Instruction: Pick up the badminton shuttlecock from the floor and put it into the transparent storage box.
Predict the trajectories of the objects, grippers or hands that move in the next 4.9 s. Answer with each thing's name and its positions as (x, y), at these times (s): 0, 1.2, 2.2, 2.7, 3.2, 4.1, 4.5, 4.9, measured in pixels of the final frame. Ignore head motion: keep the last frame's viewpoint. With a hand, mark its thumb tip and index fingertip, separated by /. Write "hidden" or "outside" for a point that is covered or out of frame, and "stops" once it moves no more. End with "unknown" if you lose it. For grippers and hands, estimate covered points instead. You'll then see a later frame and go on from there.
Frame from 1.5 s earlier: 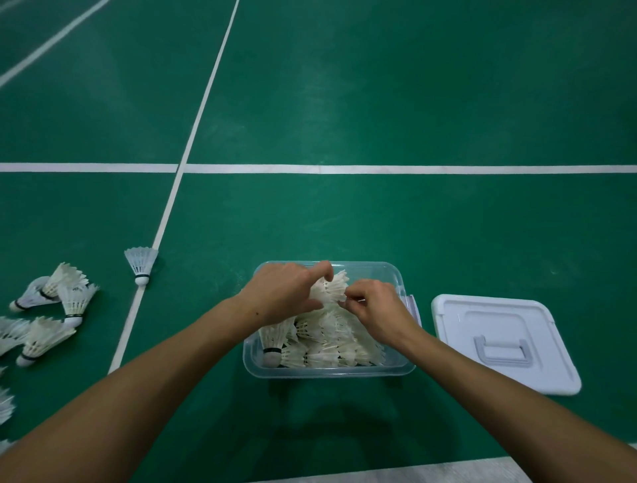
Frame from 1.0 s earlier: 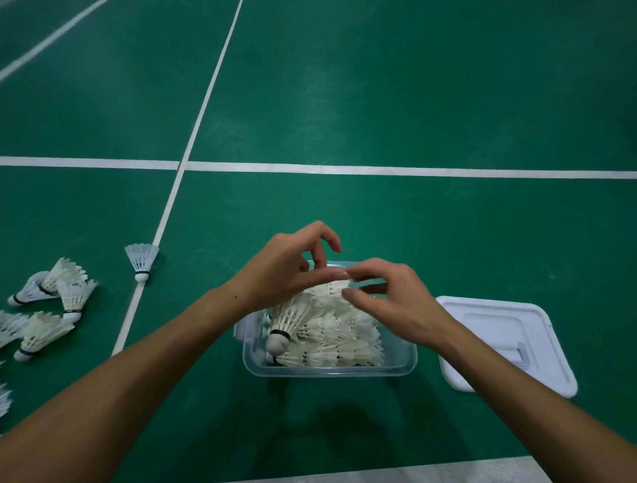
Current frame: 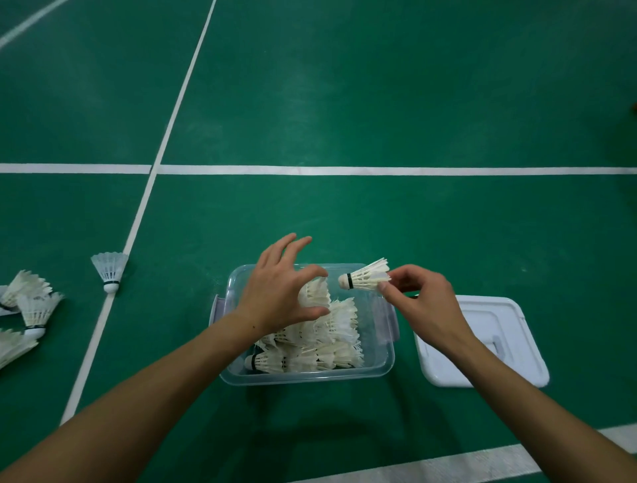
cream feather shuttlecock: (366, 277) (325, 292) hidden hidden hidden hidden hidden hidden
bluish white shuttlecock: (110, 271) (110, 271) (110, 271) (109, 273) (143, 269) (299, 306) (262, 362) (259, 362)
white feather shuttlecock: (37, 314) (37, 314) (37, 314) (37, 314) (63, 306) (233, 239) (221, 258) (226, 262)
cream feather shuttlecock: (12, 348) (12, 348) (12, 348) (41, 341) (69, 335) (232, 284) (216, 302) (220, 307)
left hand: (329, 312)/(323, 278) (319, 307)/(306, 274) outside (41, 337)/(19, 289) (80, 308)/(63, 311) (244, 254)/(241, 248) (229, 274)/(226, 265) (236, 277)/(233, 267)
right hand: (382, 284)/(384, 287) (346, 297)/(362, 309) (63, 289)/(77, 269) (117, 268)/(97, 245) (146, 260)/(136, 249) (307, 316)/(306, 294) (272, 361)/(267, 347) (266, 367)/(264, 343)

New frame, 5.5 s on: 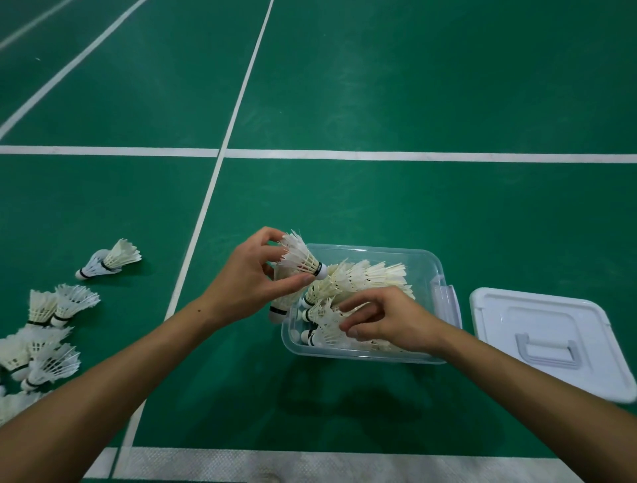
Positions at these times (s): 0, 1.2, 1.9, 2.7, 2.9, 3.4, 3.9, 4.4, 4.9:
white feather shuttlecock: (301, 258) (342, 329) (345, 332) hidden hidden hidden hidden hidden hidden
cream feather shuttlecock: (284, 299) (292, 304) (322, 289) (359, 328) (354, 329) (346, 330) hidden hidden hidden
left hand: (312, 275)/(303, 271) (326, 295)/(324, 261) (345, 313)/(350, 261) (327, 341)/(339, 305) (334, 341)/(343, 306) (342, 341)/(341, 307) (328, 289)/(319, 253) (64, 300)/(49, 267) (68, 331)/(52, 294)
right hand: (354, 334)/(343, 311) (347, 338)/(354, 340) (354, 297)/(354, 289) (375, 338)/(383, 341) (367, 344)/(377, 345) (357, 345)/(366, 342) (370, 302)/(377, 285) (124, 273)/(143, 240) (91, 297)/(110, 277)

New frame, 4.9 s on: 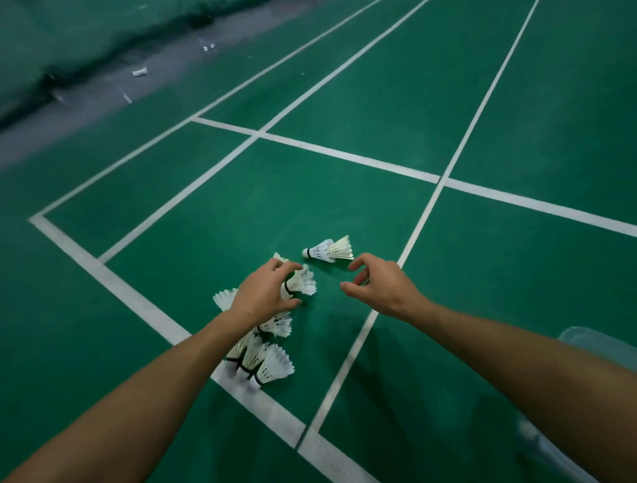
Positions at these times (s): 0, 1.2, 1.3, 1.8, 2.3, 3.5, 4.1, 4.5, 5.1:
cream feather shuttlecock: (340, 249) (453, 259) (508, 272) outside outside hidden hidden hidden hidden
bluish white shuttlecock: (320, 252) (341, 270) (360, 269) outside outside outside outside outside outside
white feather shuttlecock: (300, 283) (335, 289) (352, 290) outside (592, 459) outside outside outside outside
left hand: (304, 302)/(302, 266) (354, 281)/(340, 264) (372, 282)/(359, 263) outside outside outside outside (633, 477)/outside outside
right hand: (340, 284)/(351, 272) (469, 266)/(462, 257) (528, 281)/(522, 267) outside outside outside outside outside outside

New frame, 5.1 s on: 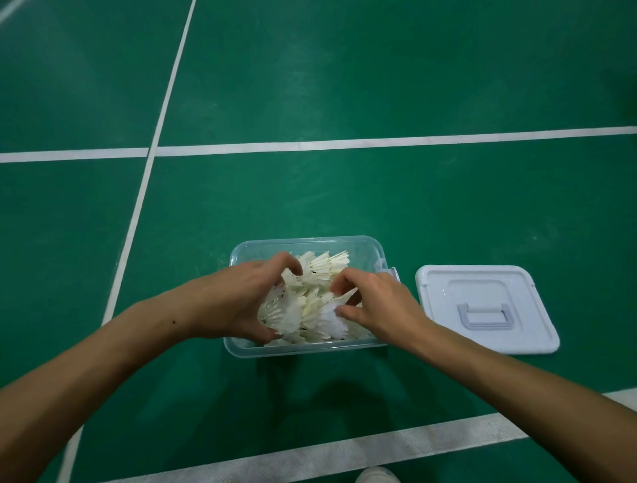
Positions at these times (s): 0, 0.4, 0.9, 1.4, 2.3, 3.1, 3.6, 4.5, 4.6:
white feather shuttlecock: (280, 311) (303, 271) (392, 282) (357, 314) (345, 320) hidden hidden hidden hidden
white feather shuttlecock: outside outside outside outside outside outside outside (297, 230) (318, 237)
cream feather shuttlecock: outside outside outside outside outside outside outside (158, 255) (207, 243)
cream feather shuttlecock: hidden hidden hidden hidden hidden outside outside (110, 285) (171, 267)
left hand: (279, 334)/(301, 273) (326, 305)/(322, 240) (350, 331)/(353, 292) (343, 324)/(339, 301) (334, 315)/(323, 267) outside outside (160, 287)/(142, 270) (214, 272)/(196, 255)
right hand: (334, 309)/(334, 292) (323, 301)/(320, 287) (400, 296)/(409, 290) (362, 325)/(373, 317) (351, 316)/(357, 288) outside outside (307, 243)/(299, 198) (329, 251)/(323, 209)

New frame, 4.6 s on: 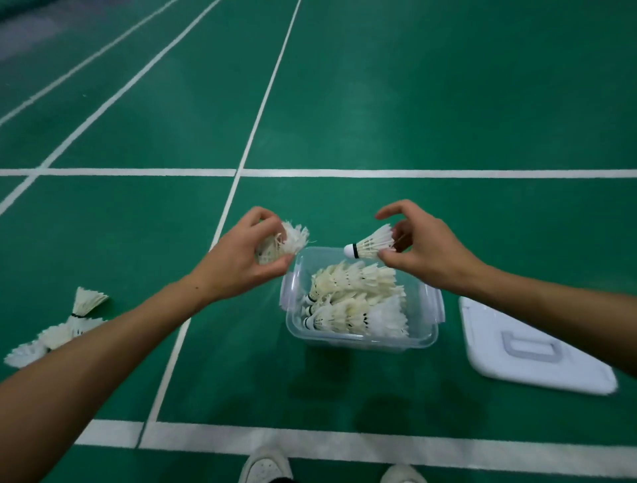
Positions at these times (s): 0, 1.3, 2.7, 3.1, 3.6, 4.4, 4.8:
cream feather shuttlecock: (290, 239) (296, 254) (328, 289) hidden hidden hidden hidden
cream feather shuttlecock: (271, 249) (281, 264) (296, 264) (318, 270) (340, 277) hidden hidden
left hand: (293, 259)/(281, 247) (299, 272)/(288, 263) (302, 279)/(307, 231) (327, 285)/(339, 225) (329, 303)/(329, 265) (328, 300)/(323, 261) (181, 251)/(163, 219)
right hand: (381, 255)/(379, 221) (313, 295)/(320, 262) (324, 295)/(327, 285) (334, 281)/(337, 275) (347, 292)/(351, 287) (337, 296)/(340, 280) (211, 255)/(223, 230)

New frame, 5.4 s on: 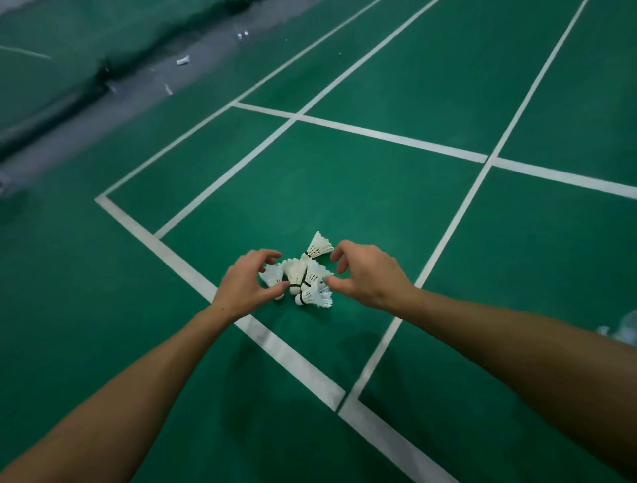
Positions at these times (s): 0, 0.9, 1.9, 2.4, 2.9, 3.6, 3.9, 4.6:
white feather shuttlecock: (316, 296) (388, 294) outside outside hidden hidden hidden hidden
white feather shuttlecock: (273, 277) (296, 298) (615, 393) (624, 402) outside outside outside outside
cream feather shuttlecock: (295, 274) (319, 271) outside outside outside outside outside hidden
left hand: (290, 284)/(280, 259) (321, 264)/(313, 266) outside outside outside outside outside outside
right hand: (326, 279)/(336, 262) (401, 302)/(398, 269) outside outside outside outside outside outside

